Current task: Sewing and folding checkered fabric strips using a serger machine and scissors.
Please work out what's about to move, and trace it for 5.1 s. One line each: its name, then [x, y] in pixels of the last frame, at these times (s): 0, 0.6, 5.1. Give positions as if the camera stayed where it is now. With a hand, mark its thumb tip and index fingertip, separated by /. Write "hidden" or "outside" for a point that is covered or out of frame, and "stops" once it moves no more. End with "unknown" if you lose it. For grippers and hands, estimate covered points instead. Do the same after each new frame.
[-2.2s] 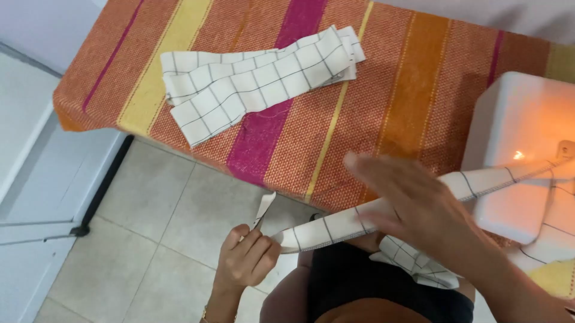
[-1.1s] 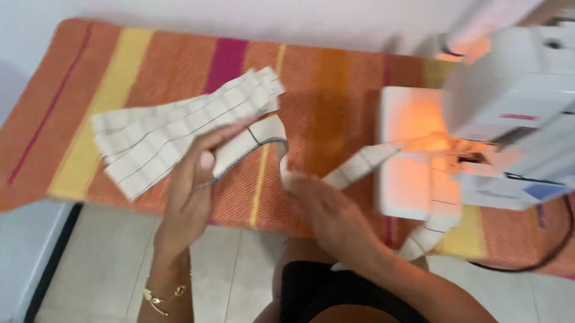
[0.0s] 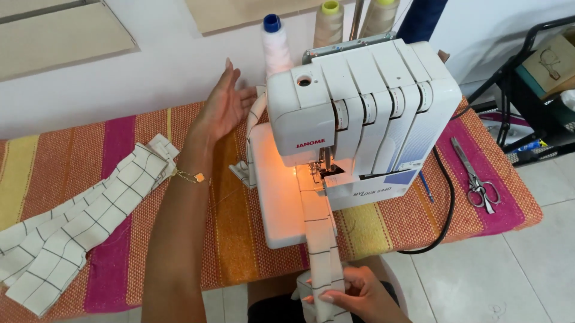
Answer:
long white checkered fabric strip: [316, 215] [316, 212] [317, 228]
left hand: [228, 60]/[233, 70] [255, 152]/[251, 141] [324, 319]/[325, 311]
right hand: [323, 296]/[312, 291] [329, 278]/[318, 264] [332, 289]/[324, 283]

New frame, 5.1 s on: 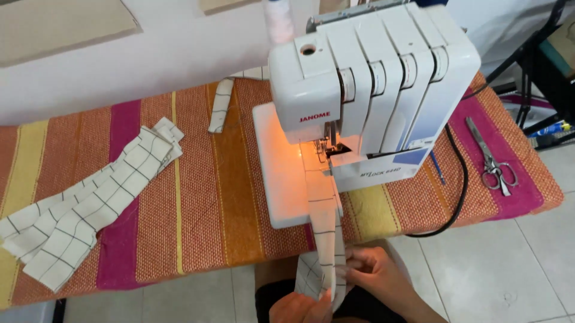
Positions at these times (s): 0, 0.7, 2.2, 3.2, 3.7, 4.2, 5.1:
long white checkered fabric strip: [323, 211] [326, 220] [330, 221] [324, 204] [325, 200] [326, 196] [325, 191]
left hand: [330, 301]/[331, 294] [351, 306]/[343, 315] [356, 309]/[352, 314] [302, 152]/[270, 166] [294, 150]/[288, 153] [287, 142]/[301, 134] [276, 138]/[296, 129]
right hand: [338, 272]/[330, 266] [350, 302]/[341, 301] [376, 305]/[354, 287] [343, 294]/[330, 275] [341, 288]/[330, 269] [344, 269]/[331, 257] [332, 248]/[328, 238]

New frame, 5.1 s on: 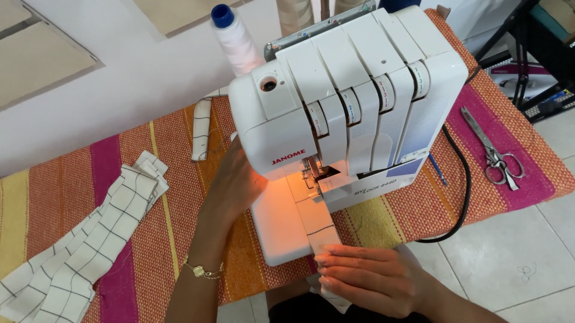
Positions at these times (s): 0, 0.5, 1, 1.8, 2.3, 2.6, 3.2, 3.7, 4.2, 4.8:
long white checkered fabric strip: [316, 220] [315, 217] [314, 216] [317, 221] [314, 214] [312, 212] [307, 204] [305, 202] [321, 223] [326, 243]
left hand: [258, 163]/[278, 151] [259, 161]/[264, 154] [265, 157]/[255, 150] [286, 177]/[261, 203] [276, 170]/[286, 157] [276, 163]/[291, 151] [256, 167]/[272, 166] [261, 155]/[277, 146] [327, 301]/[307, 276] outside
right hand: [329, 290]/[323, 280] [330, 280]/[320, 268] [326, 267]/[316, 257] [332, 278]/[322, 267] [328, 268]/[316, 255] [328, 261]/[315, 249] [328, 249]/[311, 237] [321, 234]/[307, 230] [350, 268]/[352, 242] outside

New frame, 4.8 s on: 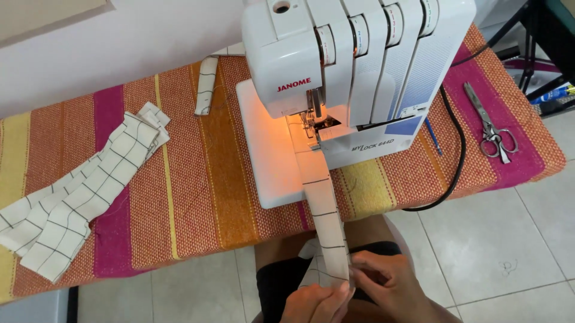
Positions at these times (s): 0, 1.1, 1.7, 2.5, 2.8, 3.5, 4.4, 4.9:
long white checkered fabric strip: [321, 197] [323, 199] [322, 193] [318, 183] [318, 178] [314, 167] [314, 167] [312, 161]
left hand: [347, 295]/[348, 283] [346, 266]/[345, 258] [351, 268]/[349, 272] [298, 124]/[281, 146] [291, 121]/[262, 146] [287, 106]/[302, 90] [267, 111]/[277, 106] [263, 89]/[251, 84]
right hand: [349, 271]/[345, 275] [352, 272]/[348, 285] [349, 264]/[336, 255] [340, 256]/[331, 245] [338, 250]/[331, 240] [334, 234]/[325, 223] [328, 213]/[322, 205] [329, 204]/[319, 194]

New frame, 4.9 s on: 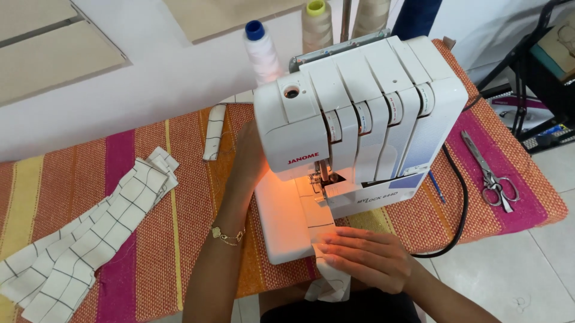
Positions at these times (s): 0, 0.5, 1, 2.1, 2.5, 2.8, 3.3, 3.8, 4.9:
long white checkered fabric strip: [318, 215] [318, 213] [316, 209] [321, 220] [325, 235] [328, 246] [331, 260] [332, 262] [332, 265]
left hand: [269, 139]/[257, 136] [272, 134]/[261, 127] [277, 129]/[265, 120] [279, 104]/[276, 83] [306, 305]/[293, 285] outside/[326, 321] outside outside outside
right hand: [337, 266]/[327, 256] [330, 257]/[328, 249] [334, 245]/[327, 238] [336, 222]/[321, 218] [354, 281]/[347, 256] [347, 311]/[351, 309] outside outside [384, 309]/[375, 290]

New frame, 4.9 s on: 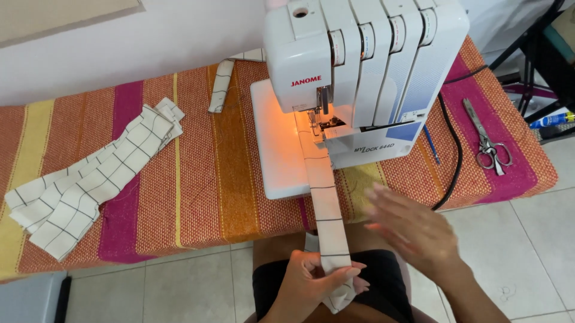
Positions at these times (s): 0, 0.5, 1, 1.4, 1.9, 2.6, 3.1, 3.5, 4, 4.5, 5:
long white checkered fabric strip: [325, 199] [322, 181] [323, 179] [320, 176] [321, 173] [321, 172] [318, 168] [319, 166] [317, 161] stops
left hand: [356, 271]/[363, 267] [346, 260]/[329, 267] [303, 184]/[313, 164] [301, 184]/[314, 166] [302, 184]/[316, 167] [300, 179]/[315, 160] [300, 116]/[294, 118] [297, 114]/[272, 130] [295, 106]/[305, 103] [291, 103]/[306, 88] [286, 105]/[299, 80]
right hand: [371, 235]/[364, 216] [337, 258]/[327, 240] [336, 246]/[326, 237] [336, 247]/[324, 237] [336, 247]/[323, 233] [328, 231]/[324, 223] [328, 231]/[320, 221] [330, 227]/[321, 217] [328, 218]/[319, 209] [323, 205]/[318, 197] [324, 195]/[317, 186]

